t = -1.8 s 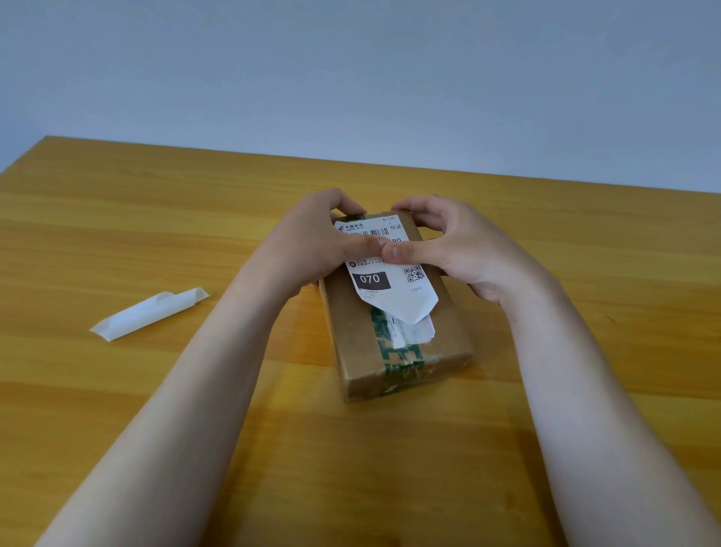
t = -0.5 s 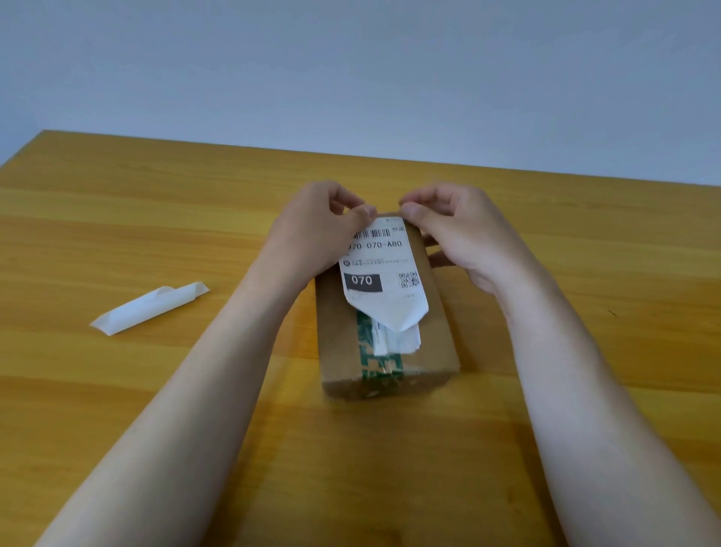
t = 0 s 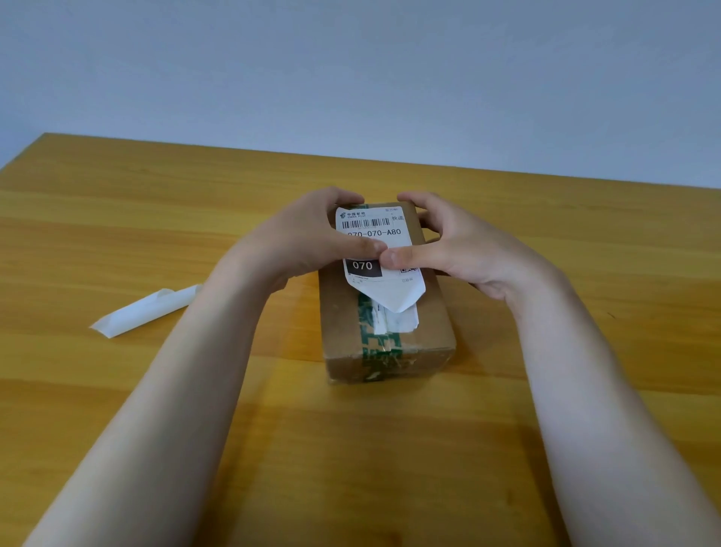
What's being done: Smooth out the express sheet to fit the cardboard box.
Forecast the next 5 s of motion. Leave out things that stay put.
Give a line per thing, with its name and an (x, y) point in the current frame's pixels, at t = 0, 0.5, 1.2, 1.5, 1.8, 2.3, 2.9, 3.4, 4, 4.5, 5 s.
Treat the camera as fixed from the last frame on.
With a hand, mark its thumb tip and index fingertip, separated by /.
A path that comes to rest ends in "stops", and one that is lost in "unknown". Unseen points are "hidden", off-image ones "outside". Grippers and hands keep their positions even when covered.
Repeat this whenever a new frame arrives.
cardboard box with shipping label: (383, 289) (385, 290) (385, 312) (384, 295) (381, 290) (369, 305) (370, 310) (368, 327) (369, 336) (362, 295) (361, 295)
left hand: (384, 245)/(365, 201) (389, 236)/(365, 205) (386, 225)/(375, 233) (383, 189)/(359, 173) (406, 245)/(389, 257) (402, 285)/(387, 266) (392, 254)/(355, 242) (386, 240)/(345, 249) (378, 224)/(347, 250) (397, 246)/(381, 244) (384, 268)/(367, 265)
right hand: (374, 264)/(390, 196) (380, 243)/(388, 205) (395, 222)/(412, 234) (424, 204)/(429, 209) (426, 198)/(408, 204) (387, 264)/(383, 224) (384, 270)/(391, 235) (381, 249)/(398, 251) (381, 233)/(409, 259) (413, 203)/(408, 207) (371, 271)/(380, 215)

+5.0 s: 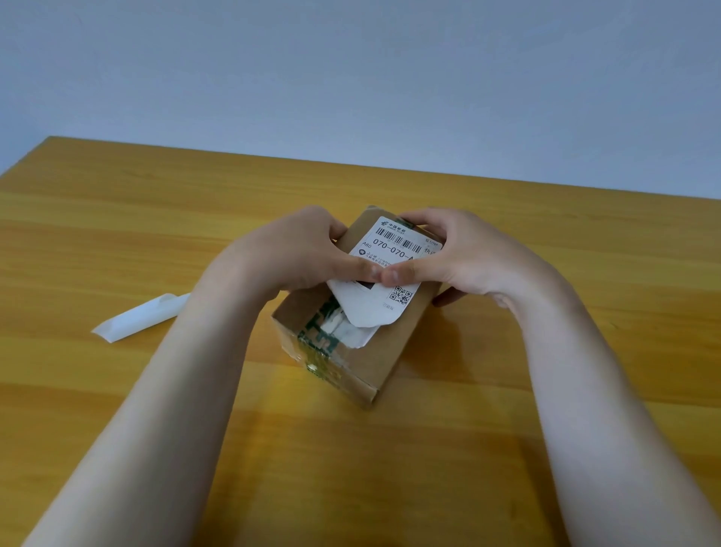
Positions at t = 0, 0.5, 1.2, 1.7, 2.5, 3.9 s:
cardboard box with shipping label: (364, 302) (365, 317) (368, 330) (388, 317) (382, 280) (376, 294)
left hand: (388, 276)/(370, 272) (386, 262)/(364, 271) (375, 236)/(340, 273) (398, 228)/(368, 267) (386, 239)/(344, 203) (373, 230)/(374, 230)
right hand: (375, 279)/(384, 223) (376, 267)/(395, 243) (374, 243)/(412, 257) (413, 218)/(425, 244) (412, 207)/(416, 196) (400, 227)/(427, 237)

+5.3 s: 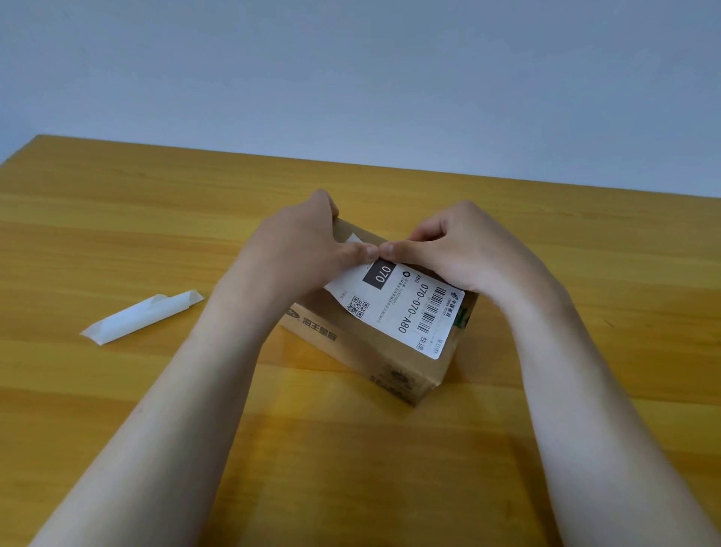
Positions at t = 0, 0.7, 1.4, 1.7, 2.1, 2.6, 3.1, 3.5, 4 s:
cardboard box with shipping label: (380, 310) (388, 302) (386, 304) (386, 305) (387, 317) (386, 304) (391, 296) (389, 300) (389, 311)
left hand: (374, 238)/(333, 217) (388, 267)/(337, 204) (382, 262)/(344, 227) (378, 248)/(342, 228) (378, 237)/(346, 233) (377, 222)/(362, 207) (397, 269)/(365, 213) (379, 245)/(353, 216) (375, 223)/(367, 216)
right hand: (378, 244)/(398, 267) (383, 235)/(386, 231) (368, 279)/(386, 258) (367, 263)/(396, 258) (369, 252)/(412, 266) (382, 226)/(415, 252) (373, 284)/(368, 219) (366, 258)/(366, 217) (383, 224)/(401, 231)

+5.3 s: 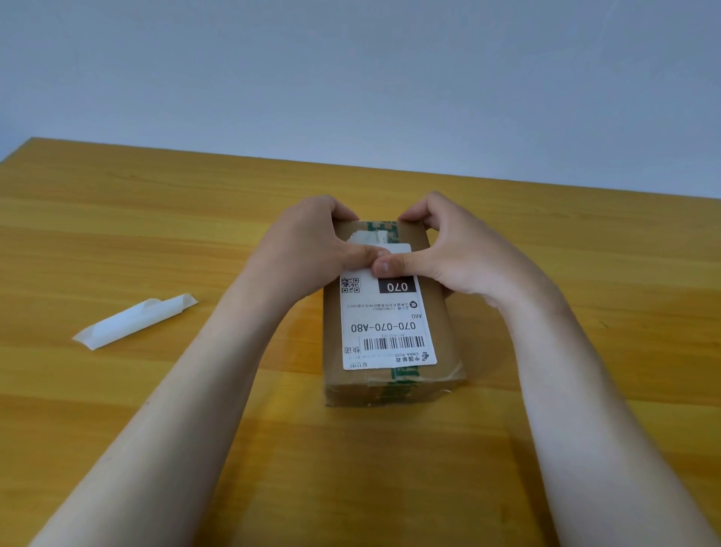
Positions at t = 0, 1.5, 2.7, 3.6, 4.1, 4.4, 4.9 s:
cardboard box with shipping label: (389, 309) (379, 306) (372, 317) (382, 309) (383, 320) (380, 327) (388, 281)
left hand: (381, 251)/(356, 220) (383, 286)/(364, 269) (377, 234)/(365, 264) (388, 278)/(376, 272) (381, 249)/(364, 275) (377, 235)/(356, 276) (383, 232)/(365, 253)
right hand: (364, 267)/(393, 222) (371, 295)/(380, 221) (378, 241)/(413, 242) (373, 290)/(377, 213) (365, 262)/(401, 235) (364, 251)/(405, 242) (374, 234)/(402, 180)

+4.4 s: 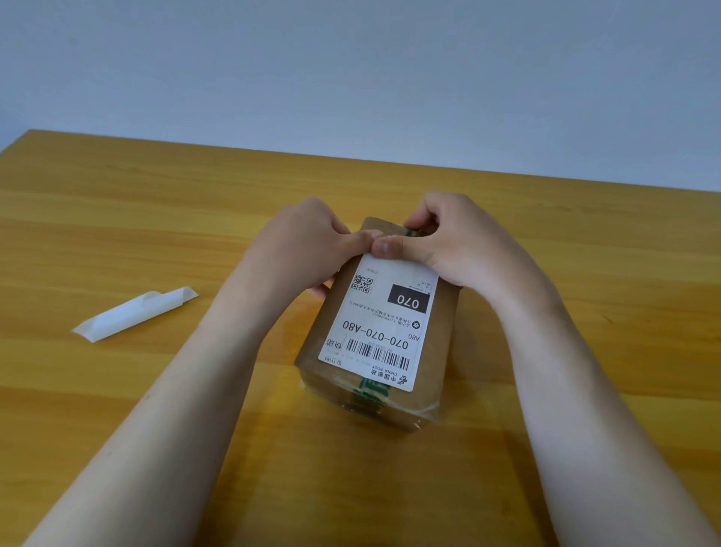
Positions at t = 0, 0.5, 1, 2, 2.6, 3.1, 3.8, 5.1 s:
cardboard box with shipping label: (382, 320) (390, 274) (387, 282) (381, 288) (378, 290) (382, 303) (377, 314) (392, 322)
left hand: (379, 228)/(357, 269) (385, 225)/(367, 246) (385, 243)/(364, 251) (395, 255)/(381, 260) (387, 251)/(364, 268) (382, 235)/(353, 271) (405, 296)/(357, 290) (400, 273)/(374, 234)
right hand: (366, 244)/(407, 235) (376, 226)/(405, 172) (371, 255)/(399, 192) (401, 211)/(423, 201) (373, 268)/(401, 205) (383, 230)/(422, 226) (369, 261)/(373, 208) (377, 239)/(400, 226)

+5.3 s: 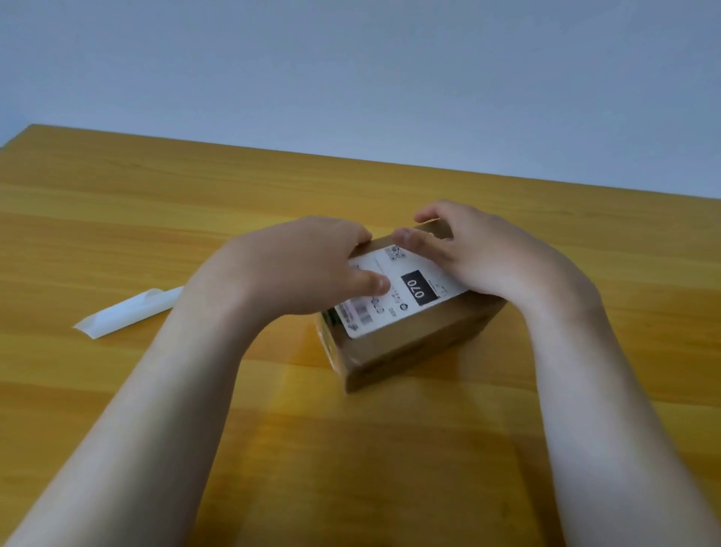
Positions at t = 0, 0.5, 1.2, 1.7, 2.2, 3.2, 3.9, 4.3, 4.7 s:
cardboard box with shipping label: (406, 302) (400, 278) (397, 294) (400, 284) (401, 275) (402, 316) (396, 326) (392, 339) (391, 308)
left hand: (390, 271)/(374, 237) (387, 250)/(371, 215) (382, 231)/(362, 237) (378, 221)/(375, 222) (388, 242)/(364, 198) (390, 264)/(342, 226) (389, 272)/(364, 264) (391, 241)/(363, 262) (373, 205)/(374, 196)
right hand: (392, 224)/(411, 210) (385, 256)/(414, 213) (377, 239)/(421, 230) (393, 218)/(404, 225) (386, 243)/(403, 211) (390, 223)/(414, 233) (372, 284)/(397, 273) (374, 259)/(413, 290) (417, 213)/(432, 261)

